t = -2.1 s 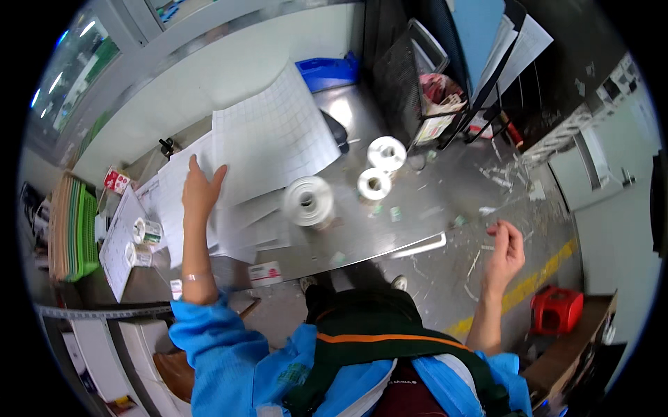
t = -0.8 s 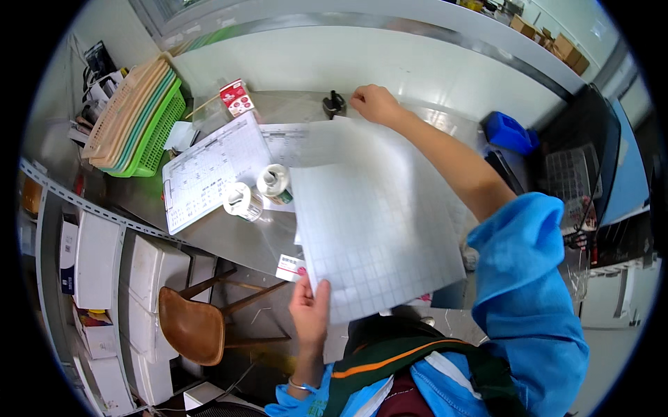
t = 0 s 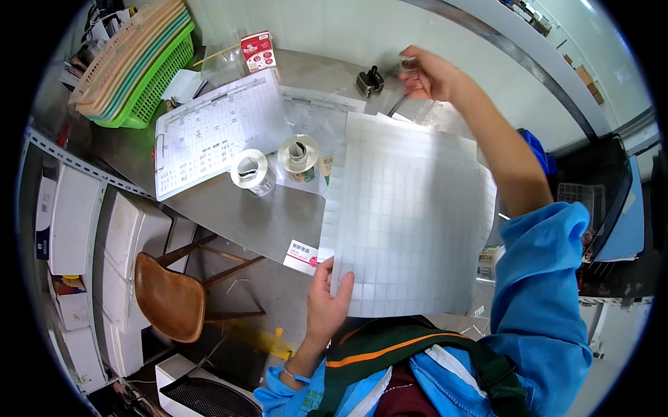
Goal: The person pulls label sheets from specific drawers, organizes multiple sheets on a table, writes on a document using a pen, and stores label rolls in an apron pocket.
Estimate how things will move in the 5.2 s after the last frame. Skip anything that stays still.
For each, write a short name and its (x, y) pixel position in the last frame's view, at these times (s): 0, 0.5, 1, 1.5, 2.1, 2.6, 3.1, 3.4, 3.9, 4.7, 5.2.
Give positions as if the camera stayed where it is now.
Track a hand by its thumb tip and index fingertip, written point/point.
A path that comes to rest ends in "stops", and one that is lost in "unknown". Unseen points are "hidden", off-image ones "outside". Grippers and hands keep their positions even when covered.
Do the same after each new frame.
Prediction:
black pen with coiled cord: hidden hidden hidden hidden (458, 257) (451, 237) (450, 229) (458, 231) (453, 241) (462, 231) (494, 260)
left hand: (352, 277)/(341, 259) (405, 83)/(385, 78) (445, 48)/(420, 47) outside (543, 79)/(542, 96) (392, 310)/(403, 277) (388, 314)/(405, 277) (384, 312)/(405, 278) (384, 310)/(404, 279) (380, 307)/(405, 277) (387, 310)/(401, 273)
right hand: (400, 54)/(400, 69) (416, 11)/(403, 24) (460, 15)/(442, 27) (461, 75)/(455, 55) (453, 209)/(432, 234) (470, 226)/(461, 222) (440, 224)/(428, 212) (423, 228)/(431, 230) (421, 236)/(429, 236) (426, 230)/(434, 232) (471, 254)/(472, 265)

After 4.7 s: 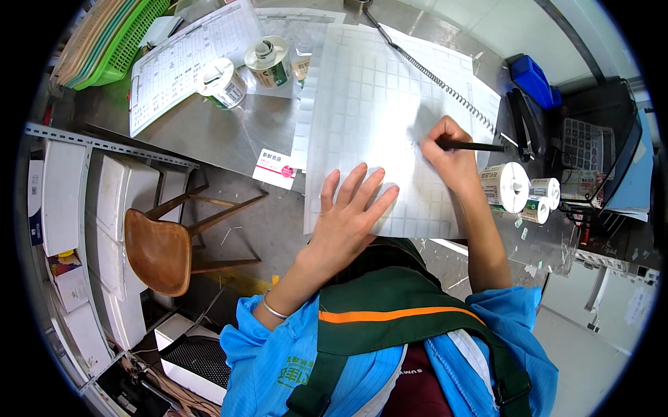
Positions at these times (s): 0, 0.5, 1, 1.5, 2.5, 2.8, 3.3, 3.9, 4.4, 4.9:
black pen with coiled cord: (461, 145) (503, 169) hidden hidden hidden hidden hidden hidden hidden hidden
sheet of green labels: hidden hidden hidden (599, 283) (599, 283) (602, 281) (634, 284) (620, 279) (619, 284) (611, 297)
long strip of green labels: hidden hidden hidden (598, 314) (605, 315) (608, 313) (615, 313) hidden hidden hidden
left hand: (369, 232)/(396, 193) (377, 236)/(391, 188) (424, 206)/(440, 180) (582, 366)/(582, 367) (594, 310)/(596, 300) (603, 299)/(603, 292) unknown
right hand: (420, 143)/(429, 145) (474, 158)/(476, 175) (519, 247)/(525, 234) (582, 337)/(584, 336) (596, 313)/(598, 312) (597, 311)/(600, 309) (614, 299)/(616, 291) (621, 302)/(622, 295) (621, 307)/(622, 302) (605, 330)/(606, 326)

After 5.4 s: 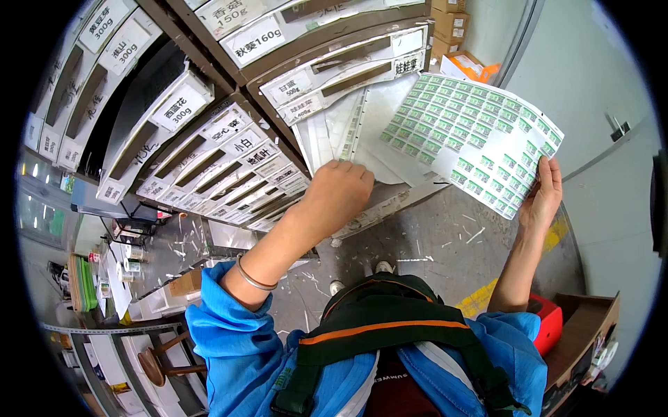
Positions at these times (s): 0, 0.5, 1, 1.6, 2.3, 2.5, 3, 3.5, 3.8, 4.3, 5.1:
sheet of green labels: (472, 138) (458, 142) (449, 144) (452, 150) (449, 152) (449, 151) (447, 154) (447, 153) (443, 148) (447, 149) (423, 135)
long strip of green labels: (355, 123) (355, 123) (355, 123) (355, 123) (355, 123) (355, 123) (355, 123) (355, 123) (355, 123) (350, 138) (436, 310)
left hand: (361, 191)/(359, 185) (379, 203)/(378, 193) (352, 204)/(360, 175) (346, 184)/(345, 178) (355, 198)/(358, 169) (353, 193)/(359, 167) (357, 180)/(352, 175) (358, 182)/(356, 163) (352, 169)/(349, 156) (342, 196)/(363, 165) (366, 336)/(384, 311)
right hand: (544, 160)/(540, 153) (525, 168)/(536, 156) (512, 173)/(530, 147) (515, 173)/(513, 156) (509, 178)/(510, 156) (508, 179)/(509, 158) (507, 179)/(509, 157) (507, 179)/(508, 158) (505, 175)/(506, 153) (505, 177)/(509, 155) (452, 149)/(472, 119)

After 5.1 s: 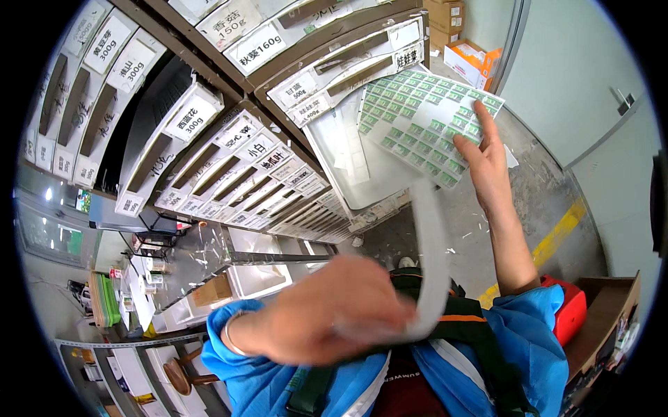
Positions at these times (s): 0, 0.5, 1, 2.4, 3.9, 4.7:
black pen with coiled cord: hidden hidden hidden hidden (123, 276) (144, 292)
sheet of green labels: (428, 123) (377, 146) (377, 146) (377, 146) hidden hidden
long strip of green labels: (431, 266) (271, 184) (195, 243) (187, 285) (123, 304) (137, 301)
long strip of green labels: (353, 144) (353, 144) (346, 137) (235, 276) (127, 290) (138, 291)
left hand: (384, 321)/(399, 293) (230, 180)/(236, 171) (184, 244)/(181, 227) (204, 267)/(209, 248) (142, 310)/(142, 309) (150, 311)/(148, 307)
right hand: (458, 135)/(475, 104) (444, 144)/(447, 127) (375, 127)/(367, 123) (176, 228)/(189, 219) (121, 273)/(122, 275) (145, 295)/(145, 293)

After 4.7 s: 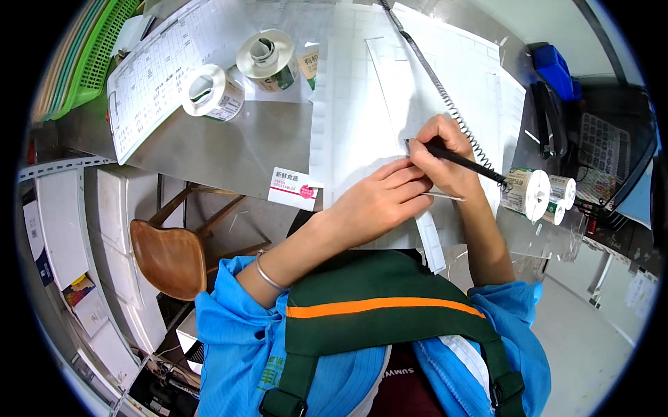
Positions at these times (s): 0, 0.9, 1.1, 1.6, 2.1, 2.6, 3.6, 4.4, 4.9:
black pen with coiled cord: (456, 160) (481, 154) (481, 158) (491, 161) (451, 172) (450, 170) (480, 187) (428, 189) (431, 188)
long strip of green labels: (409, 156) (407, 155) (405, 168) (391, 181) (390, 171) (390, 168) (387, 171) (392, 147) (392, 147)
long strip of green labels: (397, 109) (393, 108) (403, 137) (419, 132) (401, 105) (401, 105) (434, 134) (410, 100) (410, 100)
left hand: (412, 209)/(425, 201) (413, 210)/(424, 201) (401, 210)/(417, 199) (389, 202)/(400, 193) (388, 204)/(399, 192) (389, 204)/(398, 190) (372, 226)/(383, 217) (368, 220)/(380, 205) (368, 218)/(381, 206)
right hand: (416, 146)/(427, 147) (436, 145)/(444, 142) (453, 140)/(453, 133) (461, 131)/(446, 121) (408, 157)/(423, 156) (411, 158)/(423, 159) (431, 157)/(424, 143) (386, 177)/(400, 176) (389, 175)/(404, 176)

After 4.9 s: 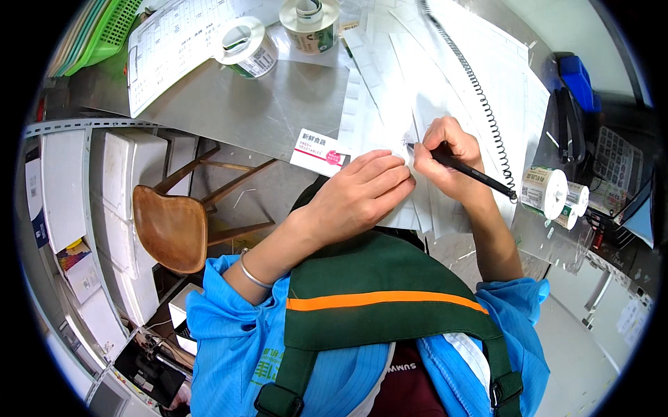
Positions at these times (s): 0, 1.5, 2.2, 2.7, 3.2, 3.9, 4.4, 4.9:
large white gridded label sheet: (430, 109) (430, 109) (443, 121) (444, 113) stops
black pen with coiled cord: (461, 168) (524, 100) (536, 70) stops
large white label roll: (544, 192) (544, 192) (544, 192) (544, 192) (549, 186) (547, 238) (346, 284) hidden
left hand: (391, 194)/(408, 182) (449, 112)/(423, 72) (384, 101)/(340, 58) (401, 89)/(376, 59) (530, 199)/(566, 187) (542, 202)/(555, 213) (350, 294)/(361, 263) (420, 330)/(484, 311)
right hand: (418, 152)/(432, 155) (499, 164)/(512, 151) (537, 92)/(541, 89) (600, 186)/(599, 172) (555, 200)/(583, 187) (570, 216)/(581, 212) (393, 246)/(402, 238) (514, 352)/(518, 348)

